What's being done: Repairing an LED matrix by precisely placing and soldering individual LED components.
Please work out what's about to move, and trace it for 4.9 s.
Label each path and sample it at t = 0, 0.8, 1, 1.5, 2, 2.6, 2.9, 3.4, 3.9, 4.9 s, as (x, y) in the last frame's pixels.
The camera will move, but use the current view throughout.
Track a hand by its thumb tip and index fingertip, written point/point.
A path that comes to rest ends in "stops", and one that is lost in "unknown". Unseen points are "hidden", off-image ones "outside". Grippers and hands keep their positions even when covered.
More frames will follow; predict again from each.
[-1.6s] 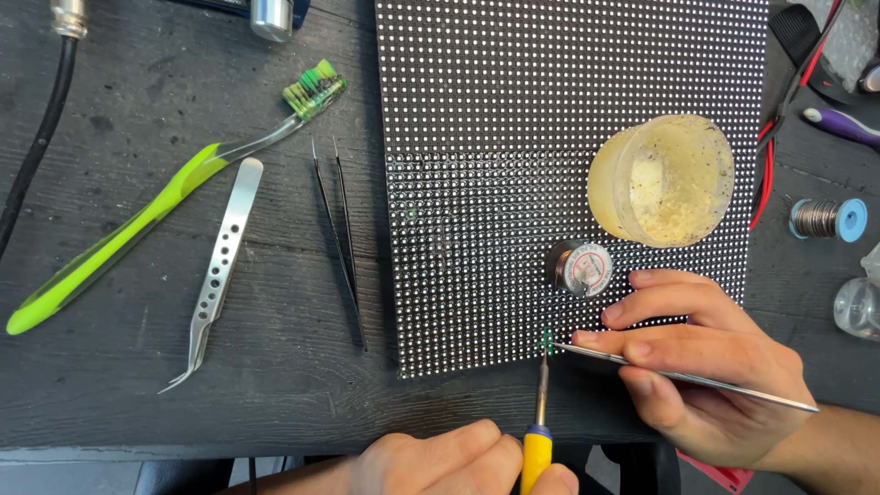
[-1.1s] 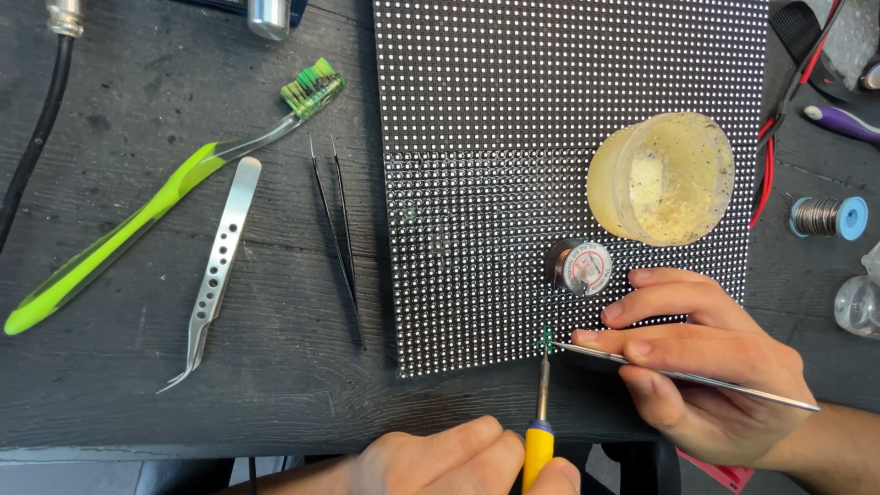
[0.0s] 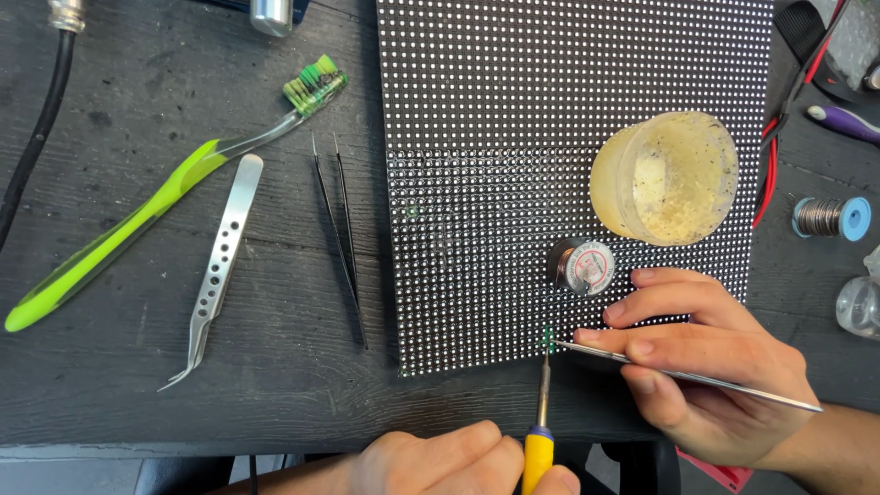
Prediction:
yellow-handled soldering iron: (539, 443) (539, 447) (539, 450) outside hidden hidden hidden hidden hidden hidden
straight silver tweezers: (687, 377) (690, 377) (692, 379) (750, 440) outside outside outside outside outside hidden
left hand: (551, 454)/(533, 487) (552, 466)/(523, 492) (540, 454)/outside outside unknown
right hand: (640, 374)/(632, 348) (642, 373)/(634, 347) (642, 376)/(635, 352) (689, 432)/(699, 414) outside outside outside outside outside outside/(712, 488)

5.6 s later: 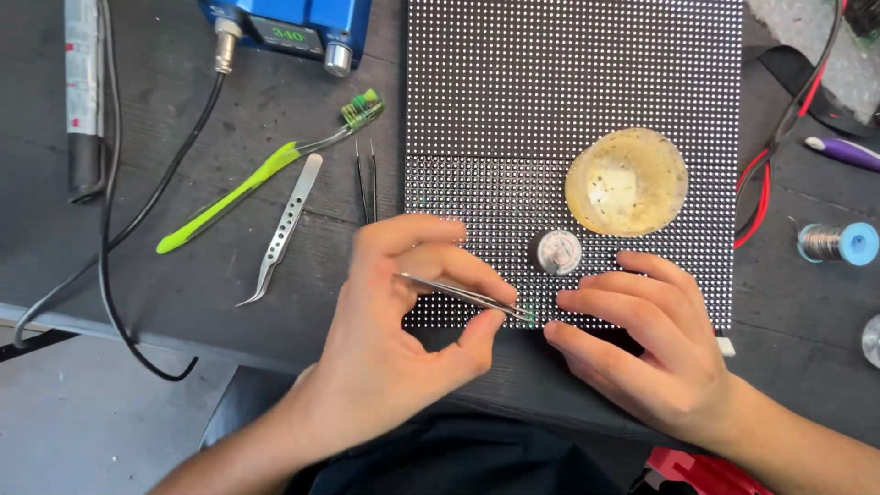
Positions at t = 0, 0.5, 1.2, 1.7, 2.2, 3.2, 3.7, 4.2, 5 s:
straight silver tweezers: (463, 294) (483, 295) stops
left hand: (499, 318)/(452, 242) (493, 304)/(459, 275) (497, 301)/(464, 279) stops
right hand: (567, 341)/(552, 325) (547, 336)/(547, 316) stops

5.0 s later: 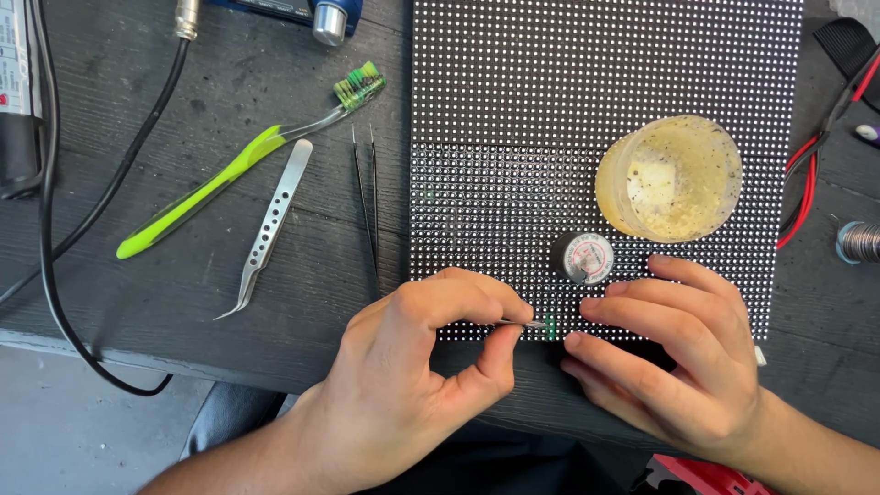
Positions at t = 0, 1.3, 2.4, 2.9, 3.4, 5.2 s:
left hand: (519, 332)/(490, 311) (518, 333)/(491, 315) (517, 329)/(487, 314) (519, 330)/(488, 316) (515, 329)/(488, 313) (512, 331)/(495, 333)

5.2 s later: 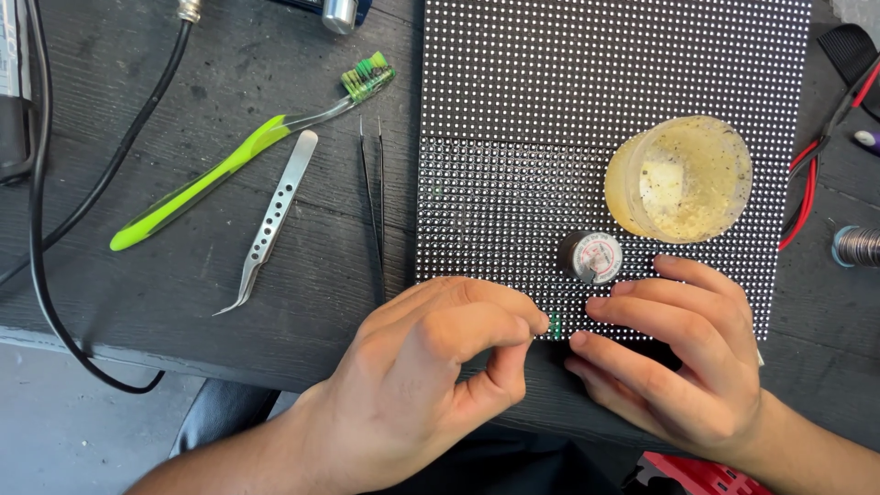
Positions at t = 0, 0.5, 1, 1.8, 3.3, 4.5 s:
straight silver tweezers: hidden hidden (521, 358) (573, 399) (385, 285) (351, 265)
small wire spool with white and red label: (593, 257) (593, 257) (593, 257) (593, 257) (593, 257) (638, 322)
left hand: (525, 326)/(512, 328) (535, 339)/(515, 327) (534, 365)/(527, 344) (591, 420)/(566, 397) (409, 264)/(381, 226) (556, 377)/(655, 351)
right hand: (575, 362)/(579, 339) (575, 369)/(593, 325) (579, 357)/(563, 340) (597, 392)/(595, 376) (613, 402)/(646, 389) (654, 364)/(663, 348)

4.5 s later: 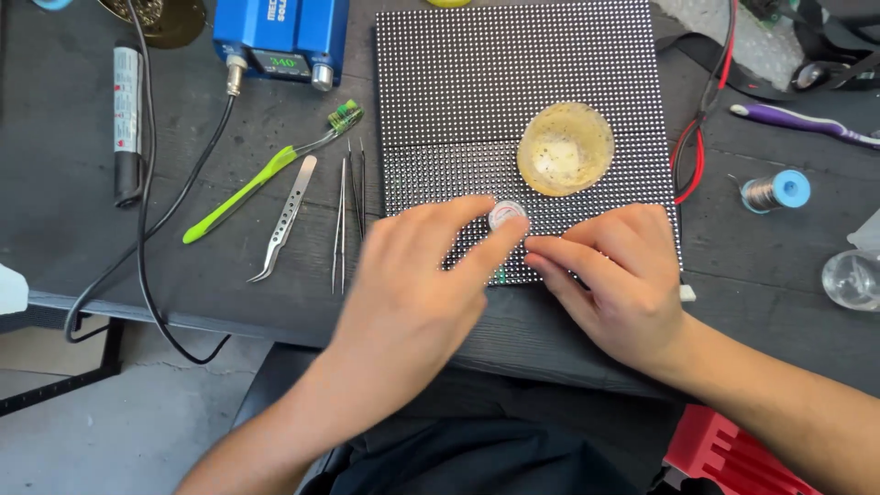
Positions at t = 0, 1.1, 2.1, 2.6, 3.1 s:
small wire spool with white and red label: (507, 220) (508, 264) (508, 273) (508, 275) (504, 265)
left hand: (461, 265)/(503, 222) (498, 284)/(517, 255) (487, 281)/(499, 279) (493, 280)/(498, 277) (486, 272)/(499, 268)
right hand: (534, 255)/(537, 243) (520, 278)/(528, 272) (512, 292)/(523, 288) stops

